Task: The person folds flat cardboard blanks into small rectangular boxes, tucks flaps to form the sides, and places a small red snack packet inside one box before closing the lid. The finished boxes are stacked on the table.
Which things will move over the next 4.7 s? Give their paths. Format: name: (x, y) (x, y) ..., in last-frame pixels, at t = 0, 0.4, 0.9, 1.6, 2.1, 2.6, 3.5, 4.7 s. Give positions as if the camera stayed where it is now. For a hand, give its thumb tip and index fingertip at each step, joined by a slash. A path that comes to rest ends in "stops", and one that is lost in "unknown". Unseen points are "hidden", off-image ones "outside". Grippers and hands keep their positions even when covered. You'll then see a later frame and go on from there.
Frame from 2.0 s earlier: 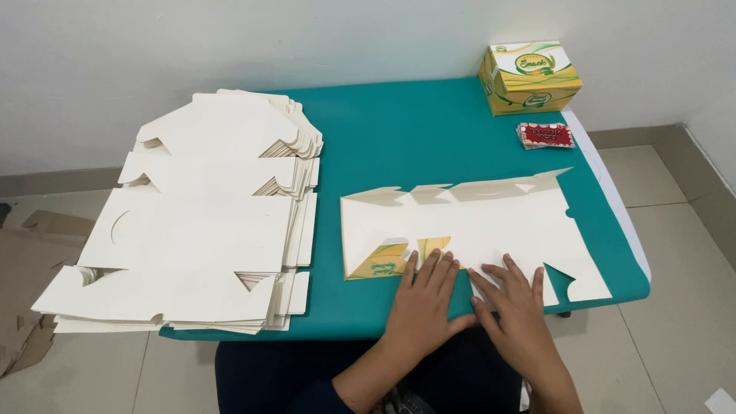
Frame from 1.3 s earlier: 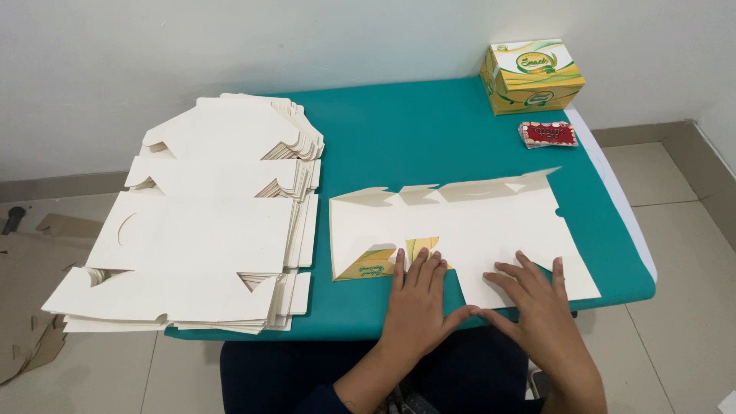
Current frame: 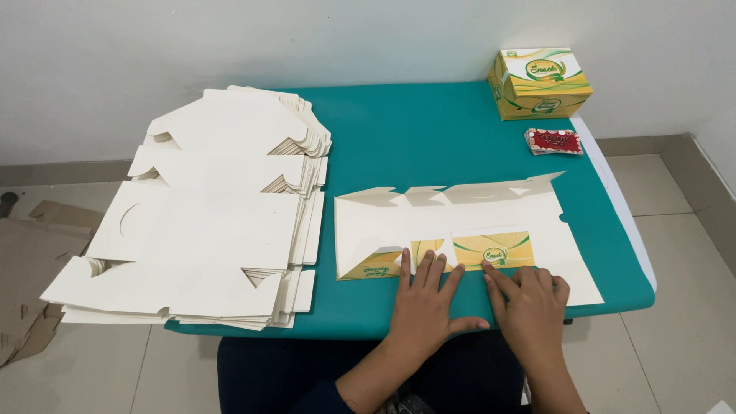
yellow and white cardboard snack box: (460, 228) (458, 227) (458, 227) (456, 225) (449, 222) (445, 223) (448, 223) (435, 207)
left hand: (488, 327)/(461, 266) (488, 327)/(460, 264) (488, 325)/(462, 264) (524, 297)/(526, 259) (515, 295)/(522, 264) (514, 297)/(526, 265) (466, 250)/(488, 220) (474, 242)/(480, 233)
right hand: (490, 280)/(486, 263) (516, 276)/(519, 262) (528, 274)/(533, 259) (524, 286)/(530, 261) (566, 288)/(597, 258) (543, 266)/(551, 258) (545, 271)/(548, 260) (524, 236)/(518, 222)

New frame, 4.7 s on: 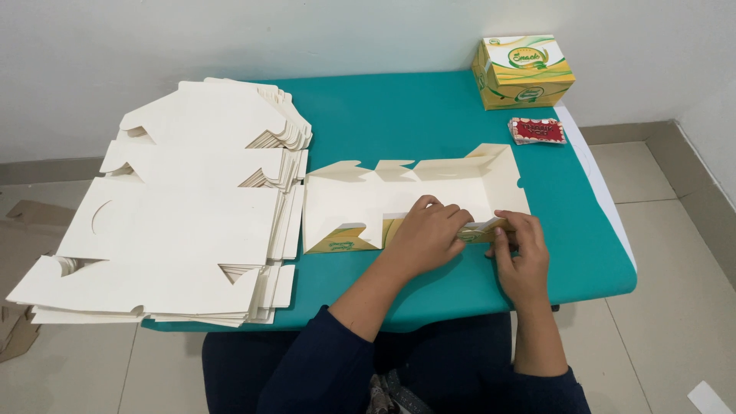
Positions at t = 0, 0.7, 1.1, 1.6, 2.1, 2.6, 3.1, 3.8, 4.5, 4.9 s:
yellow and white cardboard snack box: (416, 200) (415, 201) (413, 201) (414, 204) (425, 197) (430, 198) (430, 198) (428, 188) (424, 185) (448, 179)
left hand: (456, 236)/(463, 226) (470, 231)/(467, 225) (456, 227)/(457, 197) (395, 248)/(388, 243) (441, 233)/(437, 231) (459, 227)/(455, 229) (461, 231)/(456, 233) (395, 221)/(398, 208) (432, 272)/(429, 232) (402, 229)/(409, 207)
right hand: (506, 229)/(499, 214) (490, 229)/(479, 214) (492, 233)/(482, 220) (484, 233)/(484, 218) (482, 234)/(482, 216) (482, 234)/(482, 217) (486, 235)/(490, 217) (508, 238)/(502, 229) (469, 234)/(459, 215) (445, 227)/(444, 224)

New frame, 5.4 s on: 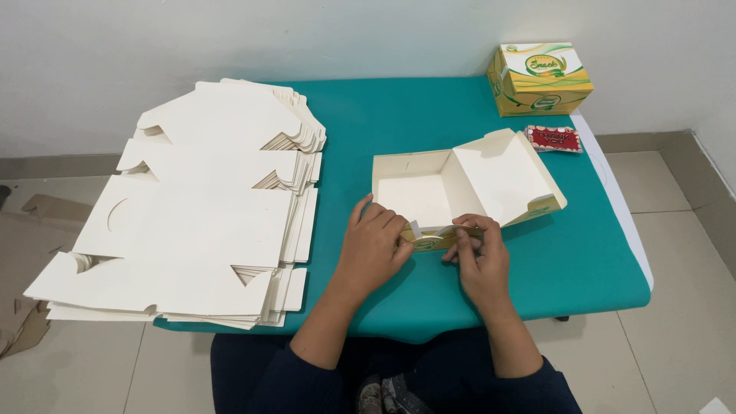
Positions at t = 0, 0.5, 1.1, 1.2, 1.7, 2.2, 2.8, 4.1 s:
yellow and white cardboard snack box: (460, 190) (459, 192) (460, 192) (460, 193) (461, 192) (443, 190) (429, 208) (430, 224)
left hand: (402, 235)/(405, 228) (402, 238)/(406, 230) (404, 232)/(406, 227) (407, 233)/(408, 231) (422, 240)/(416, 231) (386, 197)/(386, 183) (379, 205)/(383, 178) (384, 214)/(378, 171)
right hand: (464, 231)/(465, 226) (440, 238)/(438, 225) (449, 241)/(434, 226) (449, 241)/(435, 227) (449, 241)/(437, 223) (468, 236)/(465, 233) (515, 181)/(502, 183) (474, 234)/(480, 181)

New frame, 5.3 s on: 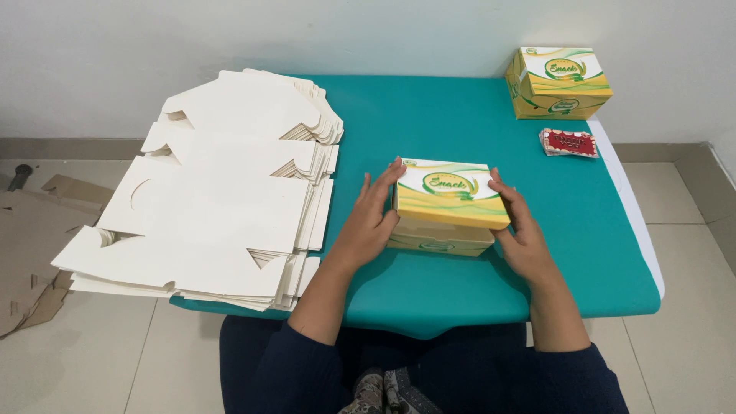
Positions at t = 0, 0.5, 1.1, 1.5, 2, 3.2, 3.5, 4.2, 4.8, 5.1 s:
yellow and white cardboard snack box: (446, 205) (460, 196) (459, 197) (463, 193) (668, 37) outside (510, 86) stops
flat white and yellow cardboard box blank: (208, 195) (208, 195) (208, 195) (208, 195) (208, 195) (208, 195) (208, 195) (208, 195) (251, 188) (212, 192)
left hand: (390, 212)/(407, 164) (392, 203)/(405, 168) (415, 231)/(422, 188) (423, 231)/(423, 198) (467, 297)/(468, 281) (479, 296)/(466, 282) (459, 295)/(469, 277) (180, 232)/(196, 203) (139, 242)/(135, 251) (110, 265)/(110, 264)
right hand: (488, 219)/(488, 184) (495, 232)/(488, 215) (486, 234)/(476, 227) (475, 252)/(479, 223) (585, 151)/(602, 124) (620, 82)/(638, 33) (518, 155)/(533, 112) (325, 268)/(315, 241) (305, 276)/(293, 266) (298, 260)/(284, 257)

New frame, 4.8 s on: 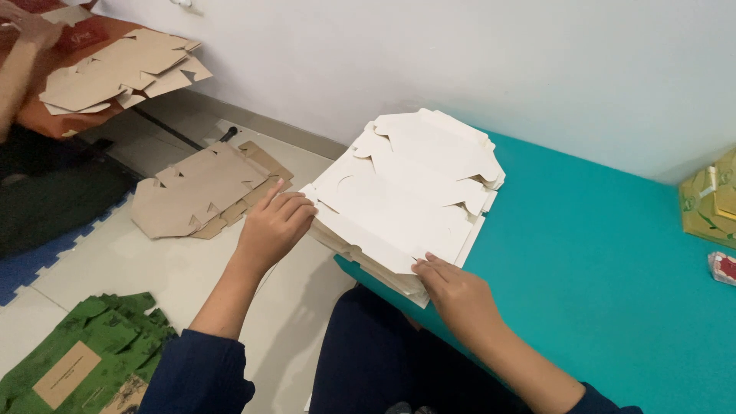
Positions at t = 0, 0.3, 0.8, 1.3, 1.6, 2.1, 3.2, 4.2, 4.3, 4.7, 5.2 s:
flat white and yellow cardboard box blank: (403, 193) (383, 187) (392, 182) (422, 166) (518, 219) (585, 259) (575, 255) (574, 257) (574, 258) (573, 264) (608, 276)
left hand: (312, 208)/(310, 214) (293, 218)/(297, 216) (298, 190)/(300, 185) (323, 227)/(294, 196) (346, 225)/(310, 187) (512, 306)/(531, 301) (522, 371)/(520, 318) (509, 313)/(474, 258) (514, 314)/(484, 264) (508, 320)/(500, 300) (524, 277)/(511, 272)
right hand: (423, 281)/(416, 268) (437, 261)/(427, 254) (430, 239)/(418, 225) (523, 206)/(512, 195) (618, 298)/(611, 281) (658, 372)/(646, 356) (609, 356)/(601, 342) (598, 357)/(658, 337) (598, 356)/(656, 335) (611, 368)/(673, 349) (602, 390)/(618, 375)

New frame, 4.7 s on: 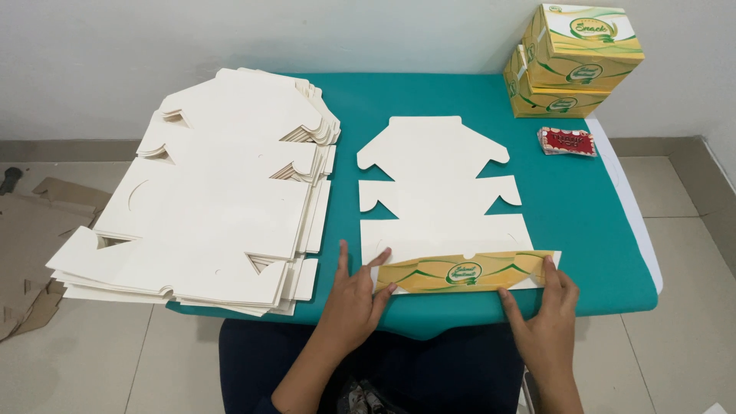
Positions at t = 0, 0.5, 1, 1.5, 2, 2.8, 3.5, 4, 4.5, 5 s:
flat white and yellow cardboard box blank: (440, 209) (465, 220) (448, 207) (446, 223) (448, 224) (446, 226) (450, 224) (457, 235) (459, 222) (444, 208)
left hand: (396, 288)/(386, 268) (391, 244)/(384, 238) (406, 185)/(360, 145) (458, 330)/(435, 274) (451, 364)/(433, 274) (442, 360)/(434, 275) (411, 281)/(358, 226) (412, 288)/(378, 231) (409, 253)/(370, 206) (438, 286)/(429, 272)
right hand: (504, 294)/(551, 257) (494, 327)/(503, 309) (433, 287)/(443, 244) (444, 298)/(445, 272) (467, 291)/(460, 279) (447, 294)/(442, 280) (503, 294)/(542, 258) (523, 294)/(542, 259) (539, 274)/(577, 247) (456, 279)/(450, 264)

